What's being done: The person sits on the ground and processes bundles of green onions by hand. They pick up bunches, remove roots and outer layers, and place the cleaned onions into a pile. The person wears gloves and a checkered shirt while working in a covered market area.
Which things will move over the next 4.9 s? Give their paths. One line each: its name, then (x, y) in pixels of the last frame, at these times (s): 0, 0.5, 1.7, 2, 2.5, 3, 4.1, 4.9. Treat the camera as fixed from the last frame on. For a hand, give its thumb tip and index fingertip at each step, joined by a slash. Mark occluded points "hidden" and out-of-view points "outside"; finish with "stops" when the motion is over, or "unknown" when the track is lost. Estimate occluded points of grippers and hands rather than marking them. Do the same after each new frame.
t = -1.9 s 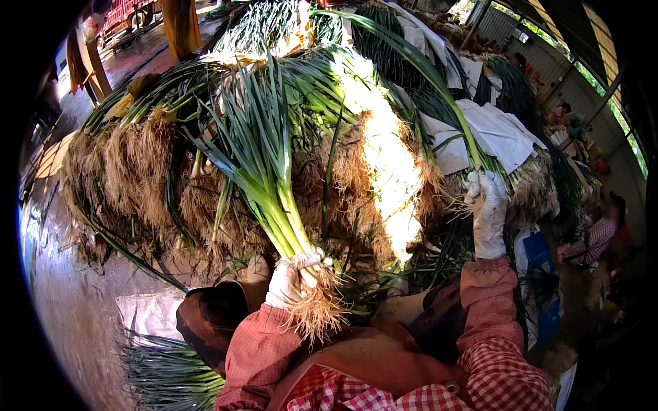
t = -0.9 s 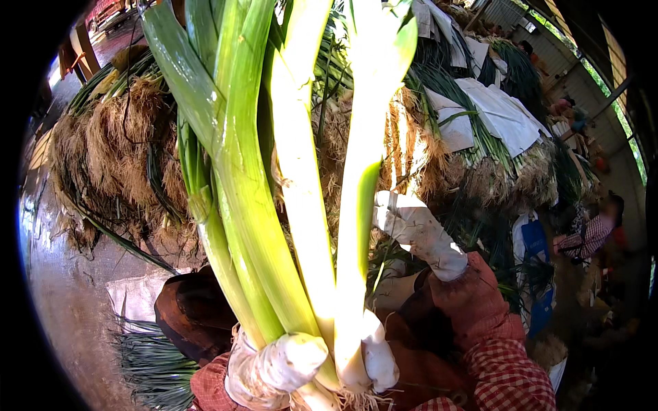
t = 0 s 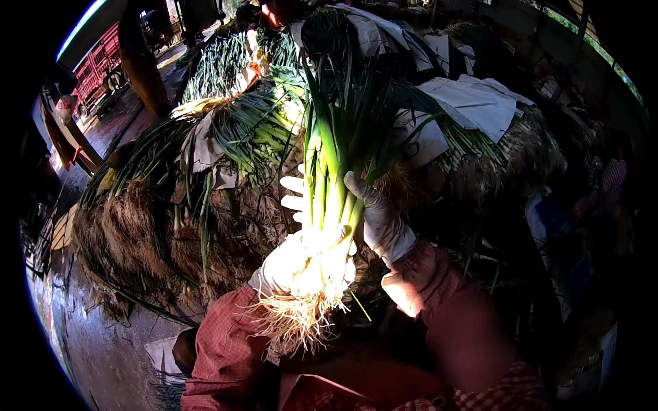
thick bunch of green onions: (331, 175) (404, 157) (364, 171) (341, 177) (340, 165) (263, 168) (263, 211) (297, 221)
left hand: (328, 235)/(343, 246) (380, 239)/(387, 240) (293, 237)/(287, 224) (280, 236)/(281, 238) (185, 285)/(195, 282) (219, 292)/(249, 272) (268, 304)/(272, 293) (308, 311)/(282, 285)
right hand: (338, 180)/(310, 174) (398, 164)/(375, 143) (345, 177)/(338, 172) (327, 188)/(311, 179) (341, 164)/(299, 126) (251, 193)/(243, 180) (359, 165)/(348, 167) (288, 257)/(278, 261)

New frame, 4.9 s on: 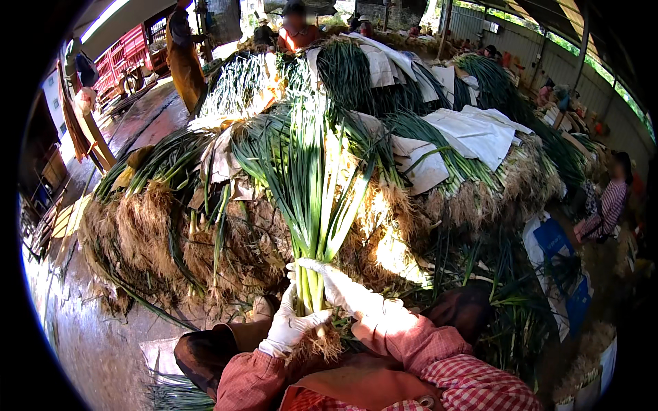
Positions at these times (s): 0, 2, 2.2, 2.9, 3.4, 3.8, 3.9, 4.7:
thick bunch of green onions: (314, 231) (75, 211) (132, 335) outside (209, 406) (209, 406) (209, 406) hidden
loose green onion leaf: hidden hidden hidden hidden (178, 371) (196, 368) (196, 366) (157, 310)
right hand: (303, 262)/(292, 266) (364, 230)/(369, 229) (405, 250)/(412, 254) (371, 305)/(375, 308) (373, 314)/(377, 315) (372, 324)/(378, 322) (372, 325)/(378, 323) (367, 333)/(372, 331)

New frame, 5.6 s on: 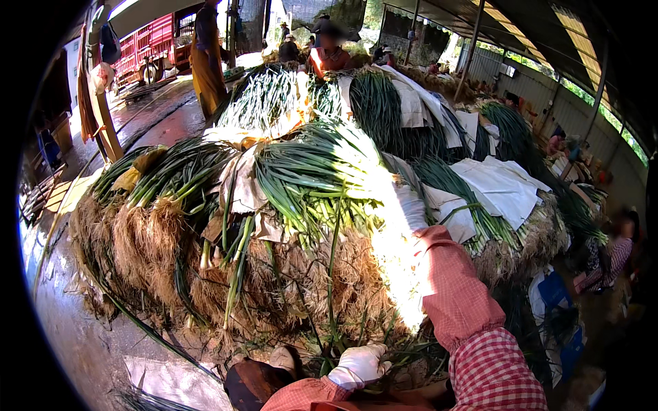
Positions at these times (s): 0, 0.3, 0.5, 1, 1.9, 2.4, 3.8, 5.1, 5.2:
small bunch of green onions: (355, 175) (390, 188) (371, 214) (351, 256) (322, 263) (340, 282) (324, 275) (326, 273) (321, 274)
single thin green onion: hidden hidden hidden hidden hidden hidden (346, 276) (358, 265) (367, 262)
left hand: (391, 364)/(384, 347) (384, 336)/(380, 327) (345, 286)/(349, 282) (356, 319)/(360, 310) (347, 320)/(351, 316) (372, 350)/(379, 347) (347, 329)/(353, 319) (336, 334)/(342, 332) (334, 334)/(339, 333)
right hand: (386, 195)/(390, 185) (402, 217)/(397, 214) (375, 266)/(371, 249) (356, 308)/(353, 292) (342, 325)/(349, 319) (407, 340)/(400, 335) (366, 296)/(372, 282) (365, 314)/(367, 316) (394, 307)/(386, 306)

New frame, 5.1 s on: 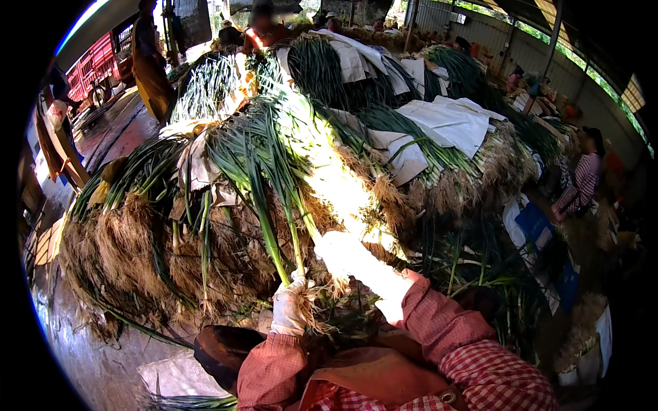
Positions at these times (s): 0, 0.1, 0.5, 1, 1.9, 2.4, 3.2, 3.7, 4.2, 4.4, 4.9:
small bunch of green onions: (278, 221) (273, 223) (274, 224) (266, 233) (287, 225) (270, 237) (249, 223) (252, 233) (279, 237) (270, 232) (262, 234)
single thin green onion: (301, 206) (305, 199) (512, 153) hidden hidden hidden hidden hidden hidden hidden hidden
left hand: (297, 276)/(304, 275) (295, 277)/(302, 276) (300, 272)/(300, 281) (282, 272)/(295, 287) (309, 272)/(319, 275) (298, 281)/(305, 283) (284, 278)/(288, 277) (300, 278)/(305, 276) (325, 304)/(325, 297) (302, 300)/(305, 297) (297, 288)/(303, 286)
right hand: (317, 250)/(321, 253) (339, 237)/(333, 239) (510, 205)/(508, 207) (366, 243)/(370, 239) (327, 271)/(320, 282) (323, 278)/(319, 280) (325, 194)/(323, 191) (287, 238)/(288, 244) (309, 226)/(307, 219) (325, 119)/(326, 130) (330, 187)/(325, 180)

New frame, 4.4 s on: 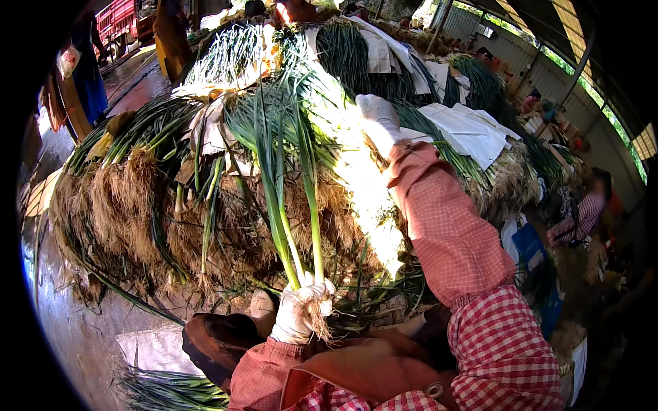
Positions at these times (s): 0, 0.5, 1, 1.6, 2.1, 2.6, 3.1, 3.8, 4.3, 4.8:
small bunch of green onions: (291, 211) (279, 211) (273, 219) (274, 218) (265, 229) (278, 212) (274, 218) (280, 218) (277, 226) (282, 230)
left hand: (317, 287)/(320, 284) (310, 273)/(316, 271) (311, 269)/(317, 265) (310, 273)/(304, 264) (291, 277)/(290, 274) (302, 269)/(313, 264) (301, 275)/(309, 266) (315, 279)/(312, 267) (319, 287)/(312, 279) (325, 290)/(321, 279)
right hand: (360, 104)/(359, 114) (357, 173)/(351, 165) (312, 246)/(310, 247) (291, 224)/(300, 216) (300, 223)/(300, 229) (403, 234)/(390, 220) (306, 233)/(314, 246) (307, 259)/(317, 260) (334, 258)/(334, 263) (313, 280)/(316, 279)

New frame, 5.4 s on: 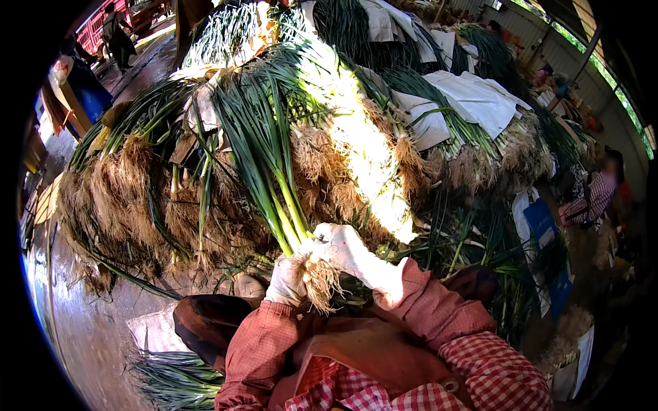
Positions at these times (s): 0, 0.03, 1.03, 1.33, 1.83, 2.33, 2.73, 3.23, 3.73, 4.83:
small bunch of green onions: (278, 190) (277, 188) (277, 196) (276, 193) (284, 187) (266, 188) (268, 185) (262, 179) (268, 185) (275, 193)
left hand: (306, 246)/(312, 238) (306, 244)/(313, 238) (315, 258)/(315, 249) (316, 258)/(314, 253) (317, 252)/(320, 247) (306, 255)/(312, 249) (326, 245)/(321, 238) (322, 242)/(316, 238) (325, 248)/(326, 243) (318, 262)/(323, 258)
right hand: (318, 239)/(315, 239) (319, 239)/(317, 238) (302, 235)/(304, 238) (302, 238)/(306, 238) (399, 166)/(397, 158) (327, 113)/(335, 100) (295, 228)/(299, 230) (293, 210)/(309, 215) (297, 159)/(299, 171) (301, 211)/(313, 212)

